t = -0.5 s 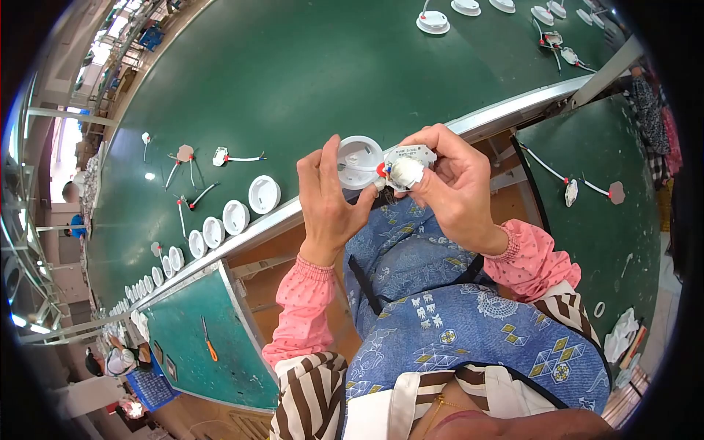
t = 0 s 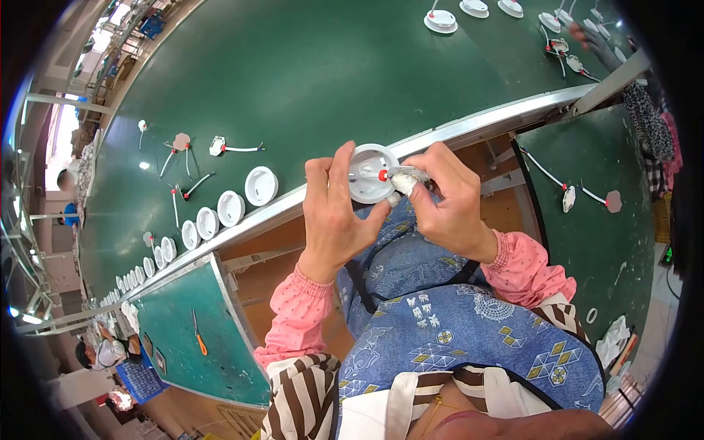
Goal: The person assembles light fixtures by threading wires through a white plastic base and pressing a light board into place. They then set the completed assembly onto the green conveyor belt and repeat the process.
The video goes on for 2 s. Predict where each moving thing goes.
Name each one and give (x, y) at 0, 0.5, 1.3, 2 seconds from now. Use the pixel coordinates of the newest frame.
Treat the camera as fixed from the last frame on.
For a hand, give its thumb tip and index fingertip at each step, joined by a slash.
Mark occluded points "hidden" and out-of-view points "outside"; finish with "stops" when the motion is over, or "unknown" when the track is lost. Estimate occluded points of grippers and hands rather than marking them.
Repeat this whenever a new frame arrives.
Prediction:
round white plastic base: (372, 173) (386, 199) (386, 195) (372, 212)
light board with wire: (406, 175) (399, 206) (401, 210) (380, 219)
left hand: (380, 196)/(351, 141) (397, 230)/(372, 163) (377, 219)/(379, 213) (358, 224)/(359, 218)
right hand: (415, 183)/(408, 168) (413, 201)/(402, 198) (411, 210)/(408, 203) (395, 225)/(393, 214)

